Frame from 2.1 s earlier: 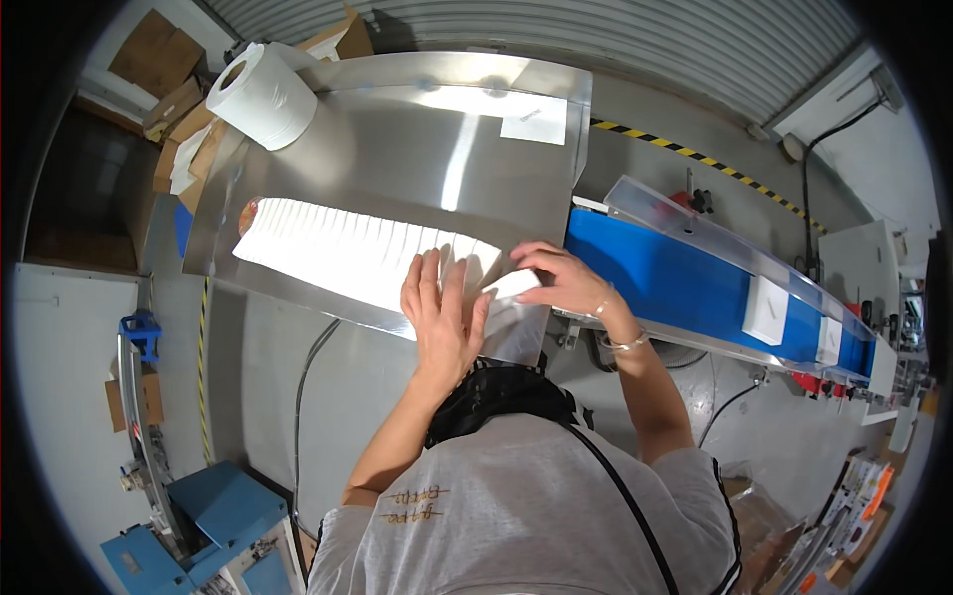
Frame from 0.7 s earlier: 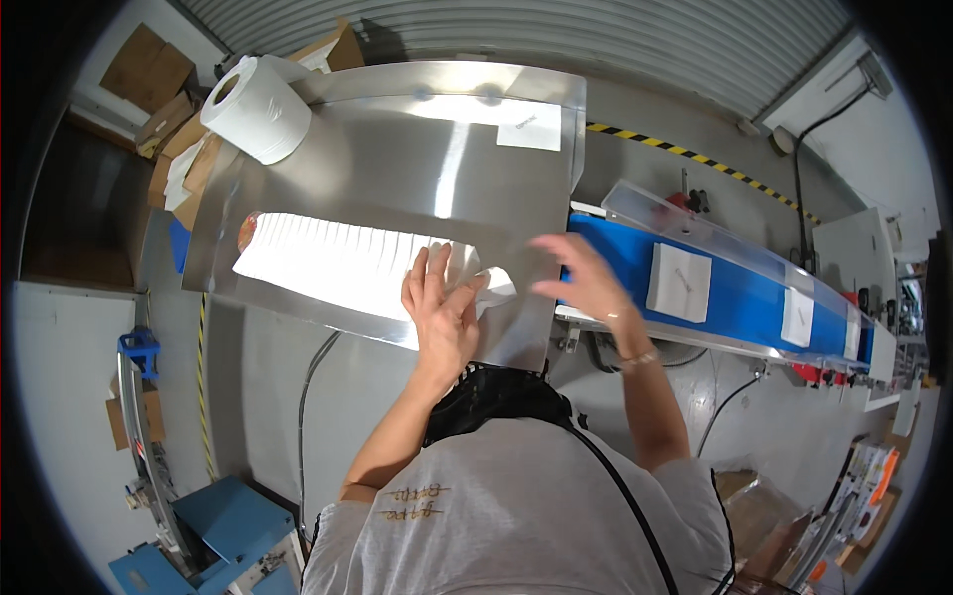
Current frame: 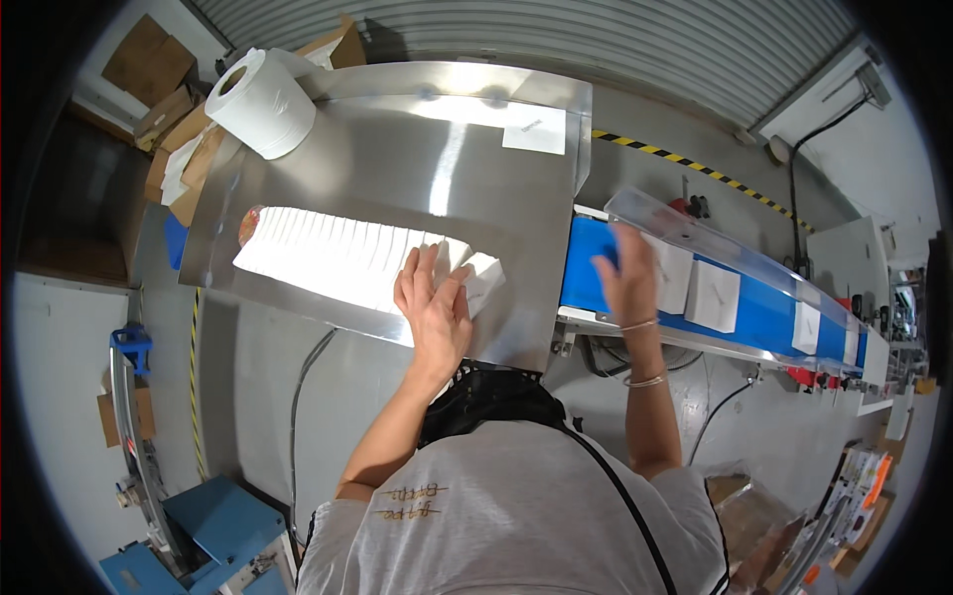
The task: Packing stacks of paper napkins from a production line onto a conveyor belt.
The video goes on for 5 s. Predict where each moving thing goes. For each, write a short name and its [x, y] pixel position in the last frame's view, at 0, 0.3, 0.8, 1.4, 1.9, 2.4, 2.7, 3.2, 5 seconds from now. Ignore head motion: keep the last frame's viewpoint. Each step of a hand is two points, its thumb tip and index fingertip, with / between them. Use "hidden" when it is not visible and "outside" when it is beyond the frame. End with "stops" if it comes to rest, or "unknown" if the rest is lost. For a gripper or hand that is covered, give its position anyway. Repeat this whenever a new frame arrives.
white napkin stack: [484, 278] [497, 295] [677, 281] [677, 281] [677, 281] hidden hidden hidden hidden
white napkin stack: hidden hidden [465, 273] [583, 266] [802, 312] [802, 312] [802, 312] [802, 312] hidden
white napkin stack: hidden hidden hidden [461, 272] [464, 274] [686, 283] [686, 283] [686, 283] hidden
white napkin stack: hidden hidden hidden hidden hidden [466, 286] [469, 286] [625, 270] hidden
left hand: [455, 293]/[463, 270] [448, 287]/[447, 260] [442, 289]/[448, 267] [427, 283]/[429, 259] [439, 292]/[447, 271] [423, 281]/[421, 254] [429, 287]/[434, 263] [422, 278]/[415, 252] [406, 279]/[409, 258]
right hand: [596, 265]/[614, 228] [512, 287]/[510, 260] [600, 252]/[621, 221] [601, 255]/[602, 252] [480, 285]/[473, 251] [493, 292]/[492, 257] [478, 297]/[473, 264] [634, 255]/[649, 247] [645, 259]/[667, 255]

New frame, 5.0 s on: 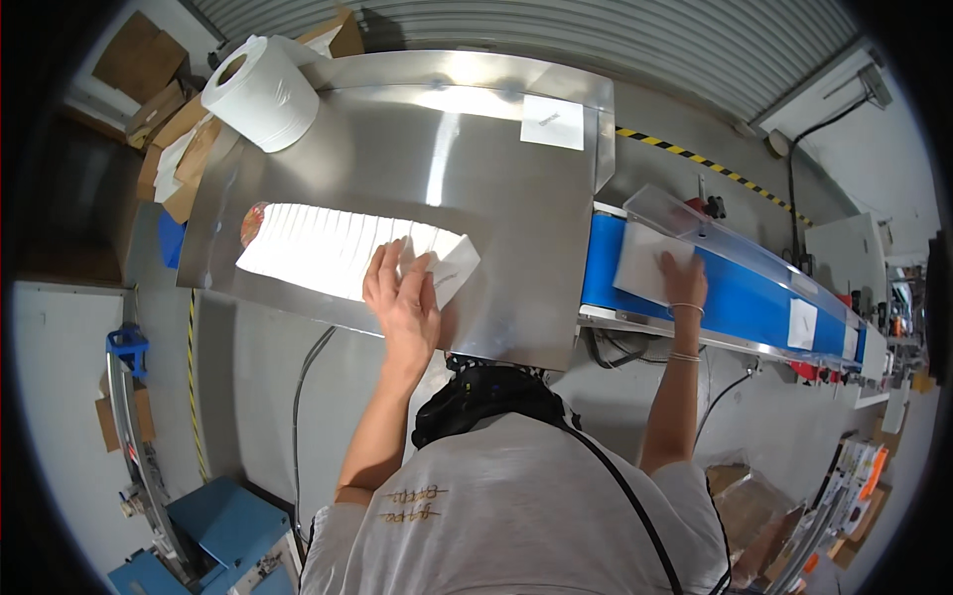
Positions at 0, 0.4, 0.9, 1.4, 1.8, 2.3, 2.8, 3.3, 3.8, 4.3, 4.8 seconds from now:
white napkin stack: [652, 263] [823, 332] [823, 332] [823, 332] [823, 332] [823, 332] hidden hidden hidden hidden hidden
white napkin stack: [456, 268] [474, 278] [661, 265] [785, 309] [785, 309] [785, 309] [785, 309] hidden hidden hidden hidden
white napkin stack: hidden hidden [437, 266] [428, 262] [487, 271] [817, 324] [817, 324] [817, 324] [817, 324] [817, 324] hidden
white napkin stack: hidden hidden hidden hidden [424, 260] [424, 260] [480, 264] [782, 320] stops
white napkin stack: hidden hidden hidden hidden hidden hidden [418, 264] [418, 264] [544, 258] [684, 275] [684, 275]
white napkin stack: hidden hidden hidden hidden hidden hidden hidden hidden [402, 257] [413, 265] [617, 262]
left hand: [424, 280]/[427, 259] [434, 284]/[428, 251] [405, 275]/[405, 251] [409, 282]/[416, 260] [403, 270]/[397, 245] [404, 272]/[406, 254] [388, 266]/[384, 244] [394, 272]/[395, 255] [372, 265]/[370, 243] [385, 272]/[384, 255] [368, 264]/[367, 242]
right hand: [657, 255]/[678, 250] [484, 280]/[475, 246] [668, 252]/[709, 249] [470, 266]/[464, 231] [530, 262]/[534, 255] [542, 252]/[545, 221] [523, 255]/[524, 243] [543, 256]/[552, 219] [571, 241]/[572, 248] [451, 266]/[445, 229] [626, 247]/[637, 251]

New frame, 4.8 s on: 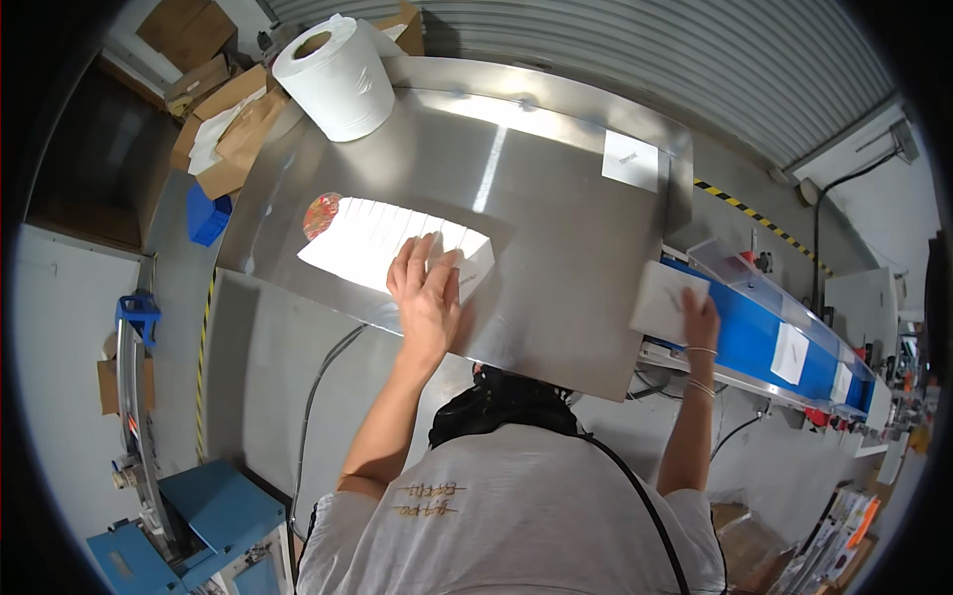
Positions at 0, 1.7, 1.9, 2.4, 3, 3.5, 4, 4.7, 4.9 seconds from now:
white napkin stack: hidden [486, 275] [624, 283] [753, 325] stops
white napkin stack: hidden hidden [449, 259] [467, 265] [677, 285] [864, 381] stops
white napkin stack: hidden hidden hidden hidden [425, 263] [404, 260] [604, 327] [631, 334] [636, 335]
can with red patterned lid: [320, 216] [320, 216] [320, 216] [320, 216] [320, 216] [318, 222] [501, 279] [525, 287] [525, 287]
left hand: [449, 277]/[453, 255] [444, 270]/[441, 249] [418, 265]/[422, 244] [433, 271]/[442, 257] [391, 272]/[388, 242] [309, 212]/[321, 203] [482, 273]/[454, 247] [609, 343]/[621, 323] [611, 342]/[621, 317]
right hand: [681, 290]/[688, 294] [490, 274]/[485, 246] [647, 272]/[643, 279] [484, 279]/[475, 241] [682, 282]/[705, 282] [413, 266]/[424, 214] [600, 331]/[603, 285] [631, 330]/[633, 293] [629, 328]/[634, 302]

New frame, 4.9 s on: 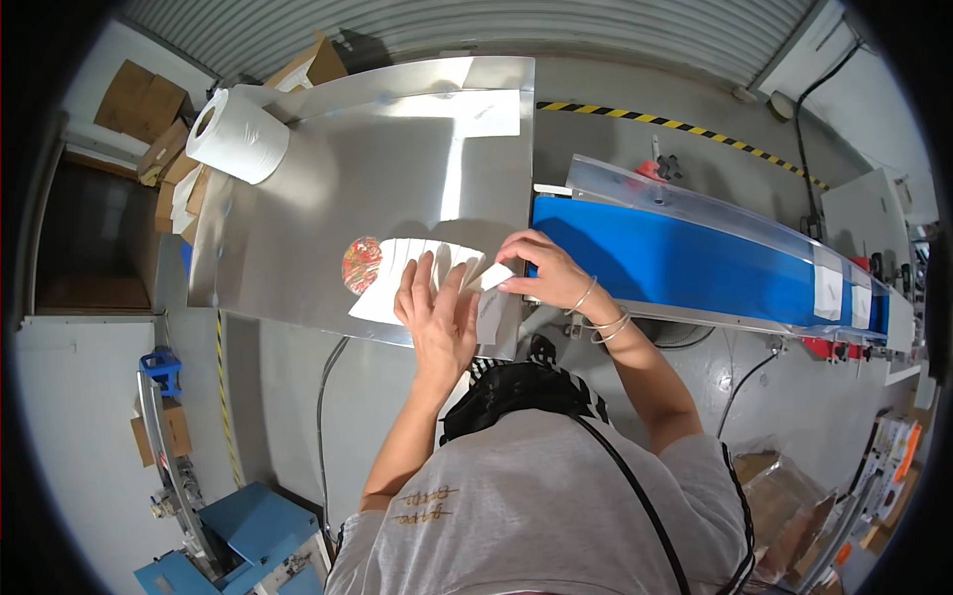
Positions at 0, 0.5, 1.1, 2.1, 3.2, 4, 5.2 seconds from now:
white napkin stack: [493, 286] [513, 302] [699, 263] [699, 263] hidden hidden hidden
white napkin stack: hidden hidden hidden [466, 284] [456, 284] [571, 264] [793, 292]
white napkin stack: hidden hidden hidden hidden hidden [453, 273] [489, 276]
left hand: [470, 299]/[466, 270] [465, 294]/[448, 265] [455, 295]/[458, 276] [439, 297]/[442, 278] [439, 301]/[449, 280] [433, 287]/[425, 268] [424, 283]/[414, 273]
right hand: [505, 281]/[499, 252] [537, 291]/[540, 273] [598, 251]/[608, 218] [516, 273]/[513, 235] [477, 279]/[476, 252] [596, 237]/[599, 236] [517, 265]/[519, 250]

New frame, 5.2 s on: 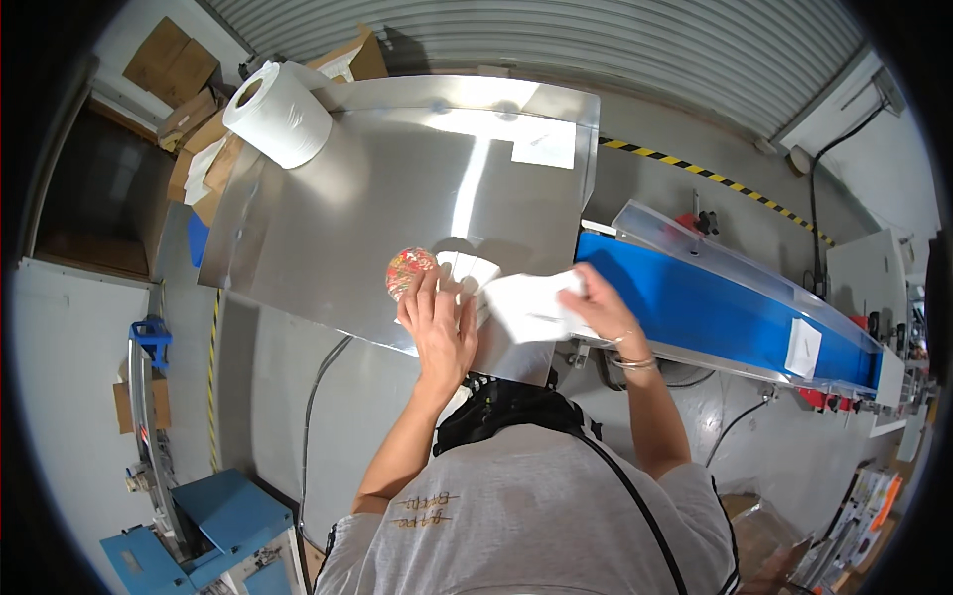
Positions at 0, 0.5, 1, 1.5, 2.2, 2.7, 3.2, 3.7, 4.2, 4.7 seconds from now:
white napkin stack: [535, 305] [703, 312] [703, 312] [703, 312] [703, 312] hidden hidden hidden hidden hidden
white napkin stack: [482, 277] [482, 277] [489, 296] [677, 295] [788, 333] [788, 333] [788, 333] [788, 333] hidden hidden
white napkin stack: hidden hidden [467, 280] [467, 280] [523, 293] [747, 312] [800, 339] [800, 339] [800, 339] hidden
white napkin stack: hidden hidden [451, 266] [451, 266] [451, 267] [563, 303] [661, 295] [767, 319] [767, 319] hidden
left hand: [470, 302]/[461, 291] [463, 306]/[466, 287] [467, 306]/[467, 288] [454, 301]/[455, 282] [445, 292]/[426, 260] [536, 308]/[544, 290] [629, 295]/[625, 263] [439, 279]/[442, 255] [515, 276]/[526, 255] [532, 556]/[545, 561]
right hand: [557, 296]/[559, 281] [573, 285]/[580, 249] [498, 297]/[488, 269] [700, 291]/[723, 284] [527, 282]/[530, 269] [709, 291]/[739, 271] [682, 289]/[679, 287] [727, 352]/[746, 351] [593, 409]/[603, 406] [475, 565]/[488, 567]

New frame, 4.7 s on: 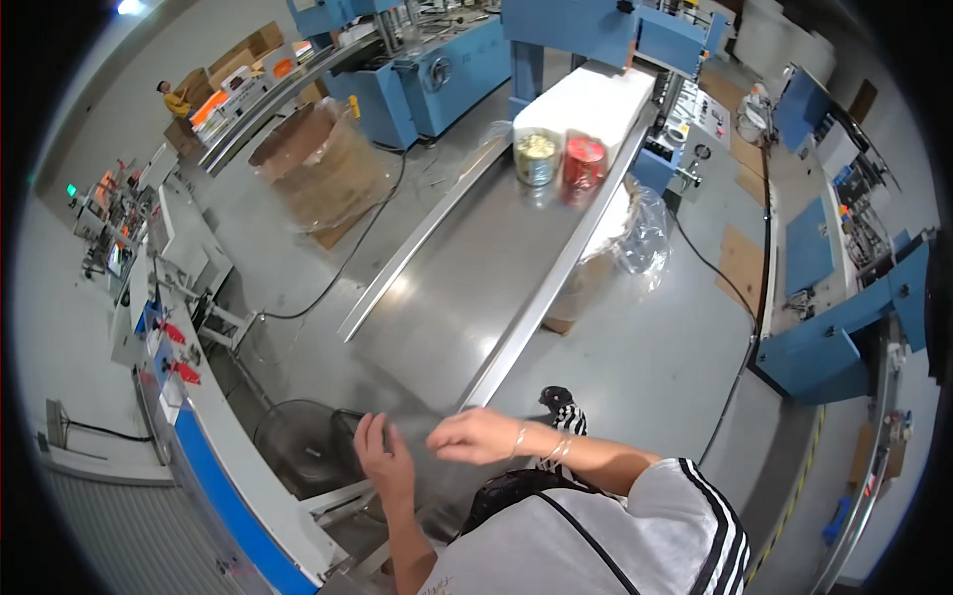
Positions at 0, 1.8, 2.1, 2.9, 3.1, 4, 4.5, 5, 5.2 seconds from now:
long row of white napkins: [563, 101] [563, 101] [563, 101] [563, 101] [563, 101] [552, 113] [550, 113] [548, 118] [539, 124]
left hand: [391, 430]/[380, 417] [594, 182]/[561, 164] [591, 183]/[560, 160] [496, 146]/[494, 172] [504, 145]/[495, 163] [519, 144]/[501, 160] stops
right hand: [444, 455]/[434, 444] [597, 165]/[594, 162] [600, 164]/[595, 163] [601, 105]/[597, 103] [590, 93]/[586, 91] [570, 81]/[570, 82] [568, 85]/[569, 88] [562, 94]/[570, 98] [555, 98]/[562, 100]

